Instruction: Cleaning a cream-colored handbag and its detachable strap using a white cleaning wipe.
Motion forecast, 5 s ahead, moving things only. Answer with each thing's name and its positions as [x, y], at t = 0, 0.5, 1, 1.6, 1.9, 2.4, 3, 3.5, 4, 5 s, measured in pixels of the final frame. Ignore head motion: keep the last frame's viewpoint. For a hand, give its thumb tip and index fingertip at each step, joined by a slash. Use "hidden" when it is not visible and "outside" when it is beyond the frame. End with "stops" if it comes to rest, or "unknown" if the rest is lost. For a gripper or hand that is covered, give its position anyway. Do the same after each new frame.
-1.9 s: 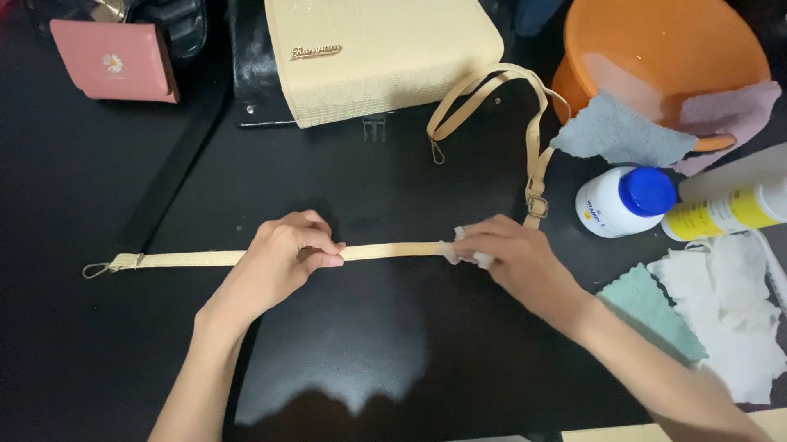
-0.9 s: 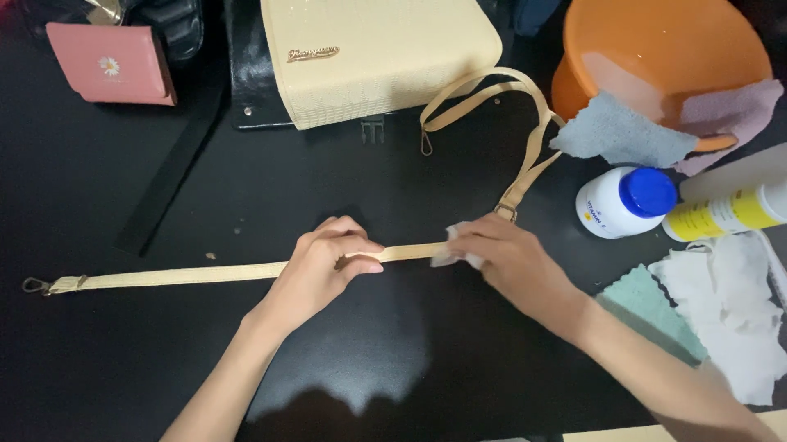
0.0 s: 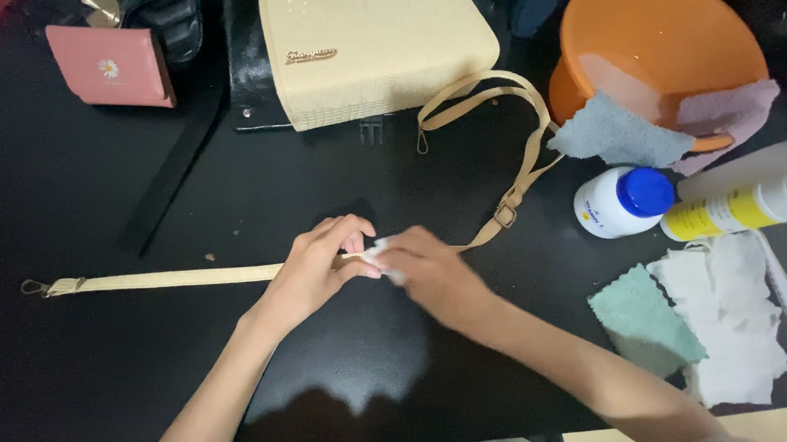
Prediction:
cream detachable bag strap: [357, 257] [393, 252] [371, 255] [420, 247] [422, 246] [424, 246] [438, 254] [436, 258] [436, 253] [383, 255]
small white cleaning wipe: [386, 260] [429, 248] [397, 253] hidden hidden hidden [551, 260] [602, 272] [590, 289] [395, 275]
left hand: [371, 271]/[375, 236] [367, 283]/[373, 236] [368, 275]/[373, 239] [376, 268]/[380, 260] [375, 265]/[383, 259] [375, 264]/[383, 261] [373, 272]/[385, 257] [372, 270]/[387, 254] [373, 271]/[386, 254] [369, 267]/[363, 246]
right hand: [392, 272]/[381, 274] [436, 247]/[425, 249] [410, 254]/[400, 264] [513, 237]/[495, 212] [516, 229]/[499, 209] [516, 216]/[493, 206] [519, 242]/[517, 250] [562, 278]/[546, 245] [582, 259]/[556, 250] [408, 284]/[401, 270]

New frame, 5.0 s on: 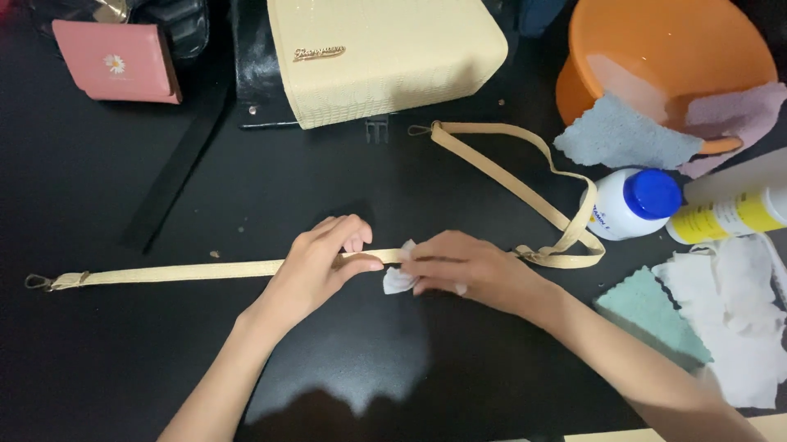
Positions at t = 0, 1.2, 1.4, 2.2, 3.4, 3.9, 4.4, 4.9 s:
cream detachable bag strap: [389, 255] [368, 255] [491, 247] [390, 256] [409, 253] [429, 251] [420, 252] [444, 250]
small white cleaning wipe: [401, 275] [392, 254] [383, 256] [405, 251] [436, 244] [456, 238] [445, 241] [485, 243]
left hand: [374, 266]/[369, 246] [377, 264]/[377, 260] [376, 264]/[374, 260] [376, 265]/[378, 258] [377, 265]/[378, 256] [377, 264]/[383, 251] [378, 263]/[389, 261] [387, 267]/[404, 261]
right hand: [413, 285]/[407, 270] [411, 261]/[402, 264] [398, 263]/[390, 269] [415, 259]/[413, 267] [442, 252]/[437, 258] [478, 254]/[463, 256] [469, 256]/[450, 256] [501, 251]/[482, 251]

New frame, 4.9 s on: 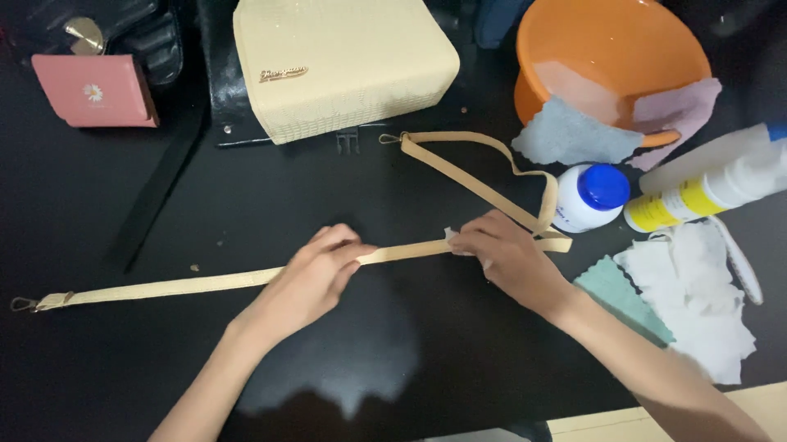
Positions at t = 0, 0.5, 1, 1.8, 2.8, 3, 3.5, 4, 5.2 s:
cream detachable bag strap: [416, 249] [442, 250] [429, 257] [431, 268] [378, 263] [413, 267] [371, 266] [404, 266] [380, 265]
small white cleaning wipe: [455, 241] [465, 238] [477, 258] [506, 262] hidden hidden hidden hidden hidden
left hand: [362, 268]/[377, 262] [429, 261]/[428, 247] [400, 267]/[410, 258] [399, 272]/[407, 269] [399, 276]/[399, 249] [397, 275]/[398, 248] [386, 282]/[389, 253] [369, 281]/[391, 230] [372, 285]/[394, 234]
right hand: [471, 248]/[453, 248] [457, 231]/[450, 233] [482, 255]/[457, 247] [501, 269]/[465, 245] [410, 265]/[406, 276] [455, 254]/[446, 273] [401, 270]/[386, 272] [455, 287]/[434, 287] [431, 276]/[400, 280]

